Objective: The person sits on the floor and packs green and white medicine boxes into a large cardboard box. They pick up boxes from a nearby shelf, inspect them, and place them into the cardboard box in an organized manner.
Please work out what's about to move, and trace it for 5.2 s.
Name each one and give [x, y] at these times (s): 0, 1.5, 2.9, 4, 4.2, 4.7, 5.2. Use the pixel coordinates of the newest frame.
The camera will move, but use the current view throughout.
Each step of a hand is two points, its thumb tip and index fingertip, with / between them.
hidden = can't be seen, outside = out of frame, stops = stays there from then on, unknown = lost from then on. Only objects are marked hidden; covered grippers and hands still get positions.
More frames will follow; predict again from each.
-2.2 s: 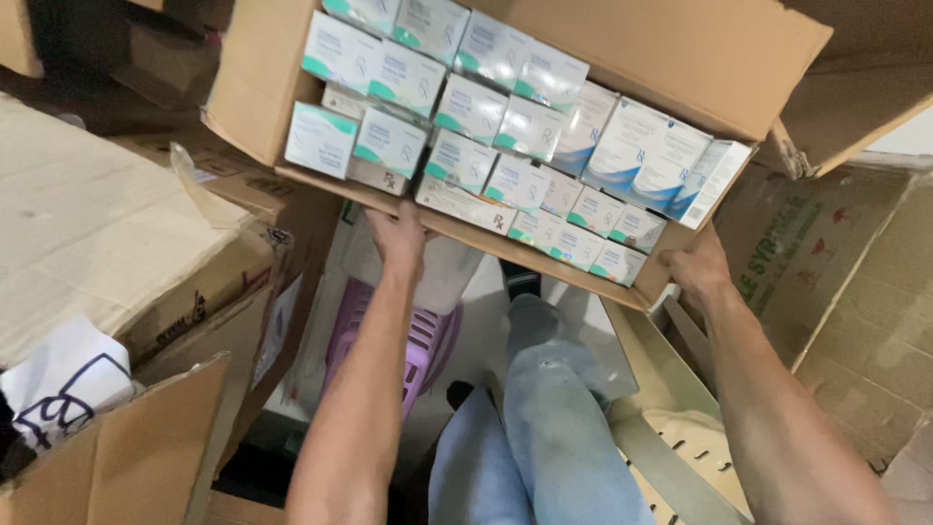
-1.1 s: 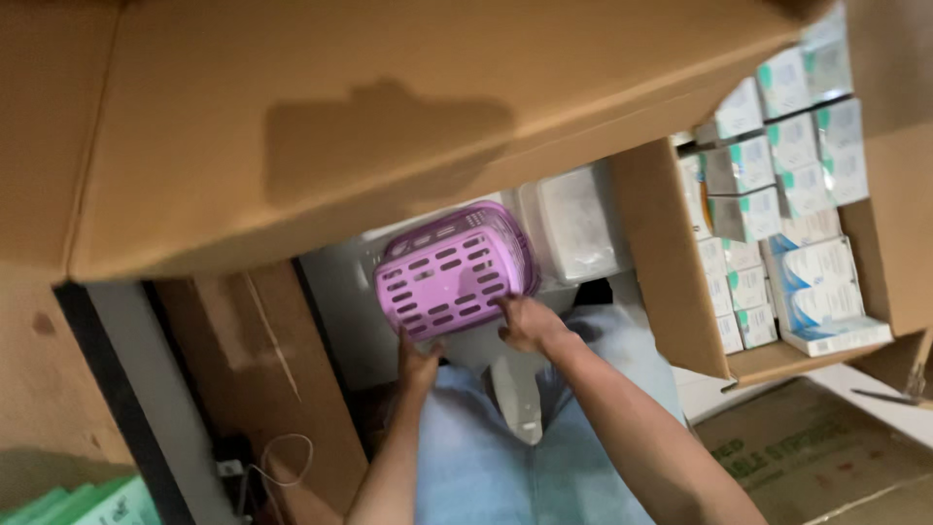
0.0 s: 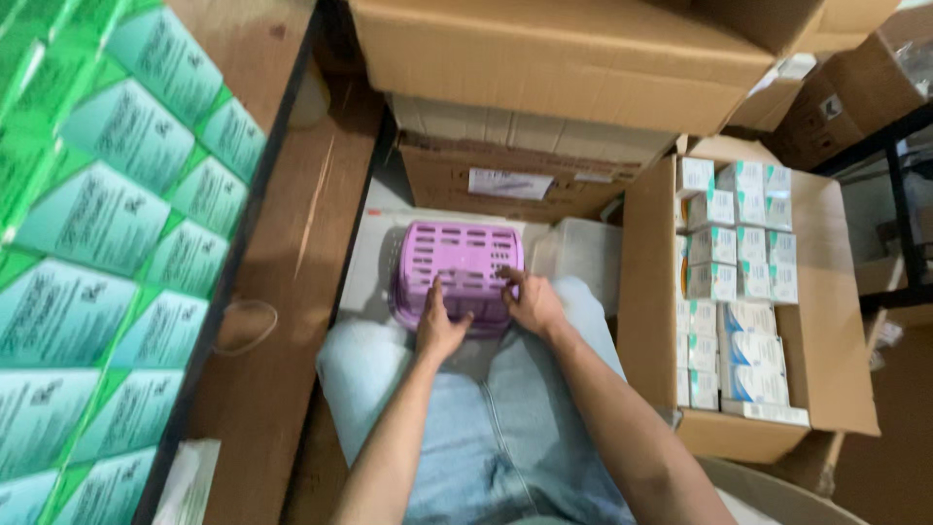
purple plastic basket: [461, 270] [435, 242] [399, 263] stops
left hand: [472, 314]/[434, 273] [458, 242]/[430, 209] [380, 208]/[377, 188] [403, 431]/[379, 396] [344, 484]/[307, 454] outside outside
right hand: [506, 292]/[497, 275] [468, 235]/[461, 216] [584, 112]/[597, 20] [282, 219]/[247, 146] [190, 322]/[117, 249] outside outside

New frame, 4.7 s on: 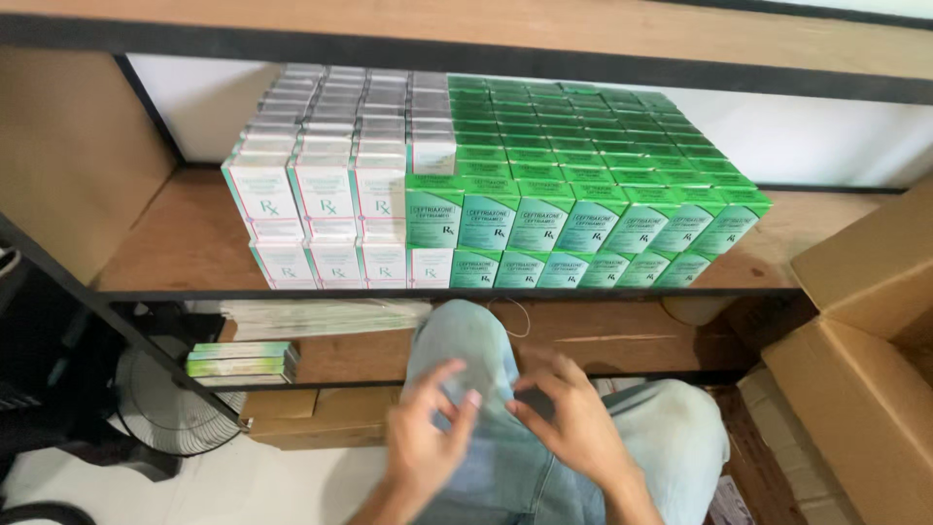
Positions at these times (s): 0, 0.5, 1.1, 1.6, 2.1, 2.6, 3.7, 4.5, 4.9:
purple plastic basket: [717, 448] [717, 448] [717, 448] [717, 448] [678, 483] [802, 497] stops
large brown cardboard box: [867, 357] [867, 357] [867, 357] [867, 357] [867, 357] [867, 357] outside outside outside
left hand: [476, 394]/[460, 368] [453, 300]/[437, 270] [478, 313]/[481, 305] [495, 319]/[496, 315] [446, 355]/[450, 341] [448, 360]/[451, 347] [698, 450]/[712, 438] [871, 441]/[866, 432] [907, 442]/[904, 436]
right hand: [519, 398]/[526, 378] [619, 258]/[658, 200] [810, 367]/[896, 338] [779, 522]/[790, 504] outside outside outside outside outside

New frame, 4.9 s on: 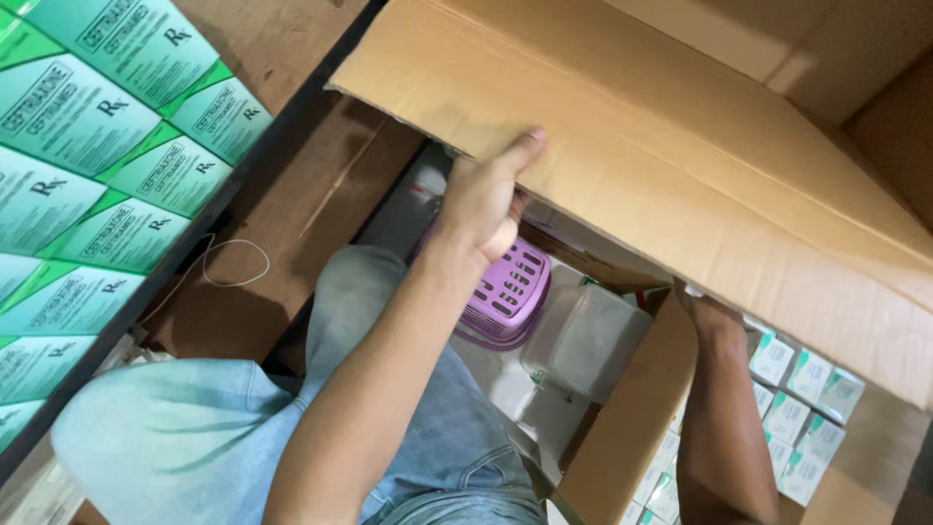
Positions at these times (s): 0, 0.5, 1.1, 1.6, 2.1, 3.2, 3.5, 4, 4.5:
large brown cardboard box: [700, 117] [676, 140] [748, 97] [699, 74] [394, 234] stops
left hand: [536, 136]/[537, 122] [503, 196]/[500, 178] [493, 196]/[459, 207] [523, 221]/[529, 129] [386, 308]/[319, 237] [232, 460]/[109, 437] [205, 523]/outside outside [5, 515]/outside
right hand: [676, 253]/[712, 230] [675, 320]/[707, 297] [663, 256]/[704, 233] [599, 230]/[641, 148] [253, 204]/[251, 199] [225, 359]/[247, 316] [142, 386]/[141, 331] outside outside

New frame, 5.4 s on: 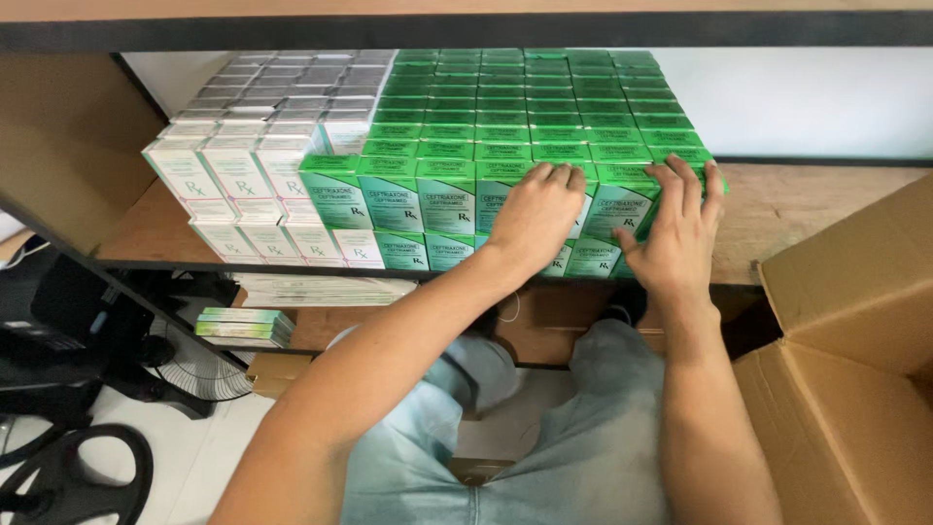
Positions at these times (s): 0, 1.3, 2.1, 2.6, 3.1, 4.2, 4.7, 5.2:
green ceftriaxone box: [690, 182] [670, 210] [714, 295] [678, 295] [686, 267] outside [922, 379] [910, 380]
green ceftriaxone box: [622, 200] [620, 193] [631, 268] [604, 271] [635, 293] [914, 408] [887, 383] [883, 387]
left hand: [557, 202]/[568, 171] [613, 211]/[628, 169] [633, 256]/[613, 209] [622, 258]/[618, 225] [652, 324]/[633, 252] [698, 457]/[723, 294] [690, 476]/[729, 314] [690, 473]/[736, 320]
right hand: [620, 231]/[650, 164] [650, 242]/[695, 199] [763, 267]/[739, 241] [670, 280]/[694, 247] [712, 287]/[697, 257] outside [876, 399]/outside [899, 396]/[932, 376]

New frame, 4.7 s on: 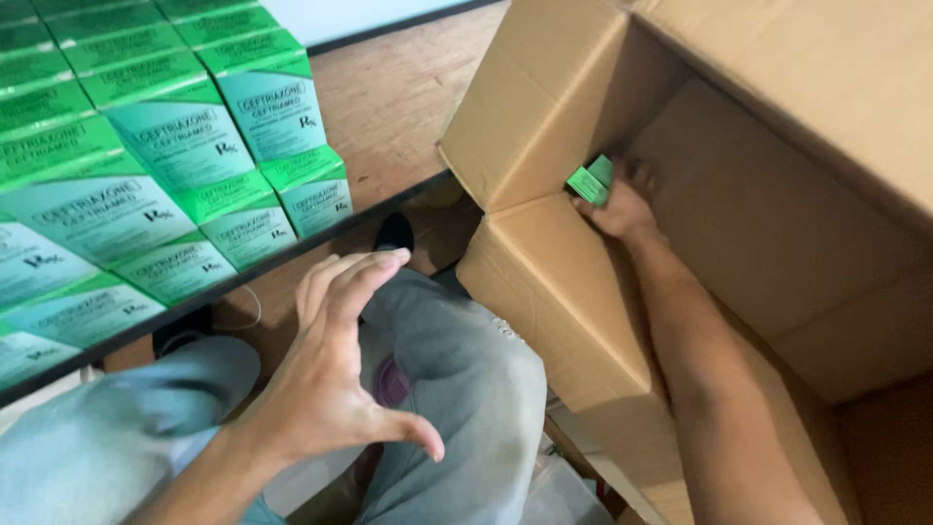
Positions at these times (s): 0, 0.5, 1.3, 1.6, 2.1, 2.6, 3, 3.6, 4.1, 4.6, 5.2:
green ceftriaxone box: [602, 174] [597, 176] [604, 204] stops
green ceftriaxone box: [586, 187] [585, 190] [593, 216] stops
green ceftriaxone box: [271, 99] [271, 99] [271, 99] [288, 85] [288, 110] [317, 95] [305, 114] [203, 135] [204, 133] [206, 143] [207, 155]
left hand: [438, 452]/[385, 256] [439, 444]/[401, 255] [230, 119]/[191, 61] [247, 120]/[228, 91] [228, 116]/[217, 63] [201, 84]/[195, 39] [183, 97]/[180, 39] [202, 163]/[143, 48] [219, 174]/[156, 37] [227, 166]/[150, 48] [265, 180]/[189, 34]
right hand: [584, 204]/[612, 155] [596, 191]/[608, 165] [292, 137]/[262, 18] [297, 128]/[271, 46] [311, 141]/[296, 64] [353, 120]/[343, 42] [341, 130]/[327, 55] [235, 146]/[246, 71] [259, 136]/[260, 109] [336, 199]/[329, 116] [339, 204]/[338, 116]

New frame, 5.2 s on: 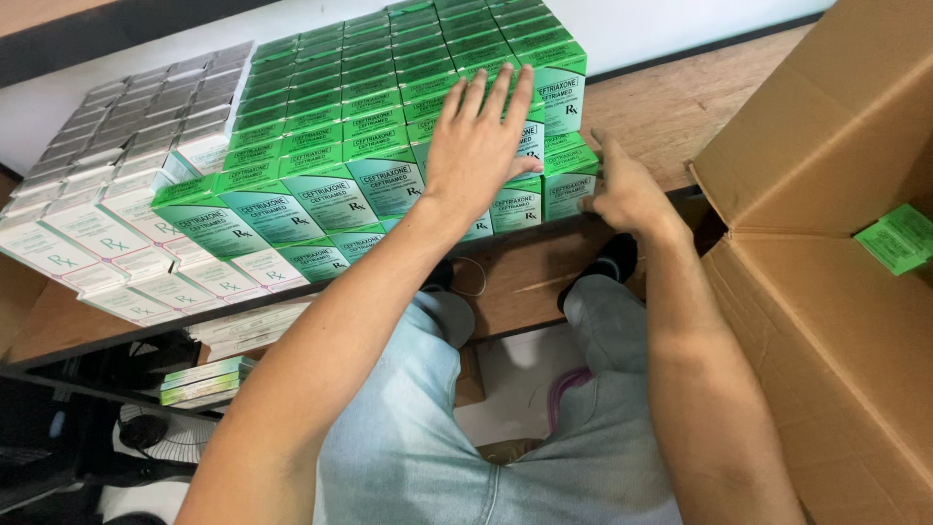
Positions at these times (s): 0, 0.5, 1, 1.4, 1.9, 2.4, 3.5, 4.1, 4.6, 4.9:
bunch of three green ceftriaxone boxes: [553, 70] [553, 70] [547, 73] [535, 60] [540, 56] [601, 59] [581, 257] [589, 265] [569, 269] [566, 269]
left hand: [539, 177]/[522, 69] [521, 162]/[539, 80] [517, 141]/[538, 83] [521, 137]/[539, 81] [526, 135]/[540, 85] [513, 138]/[532, 78] [572, 297]/[554, 230] [564, 287]/[558, 246] [565, 297]/[530, 236] [567, 299]/[518, 238]
right hand: [585, 206]/[600, 132] [618, 134]/[629, 67] [573, 102]/[532, 14] [568, 103]/[534, 21] [577, 119]/[523, 29] [652, 112]/outside [626, 275]/[609, 247] [639, 263]/[613, 246] stops

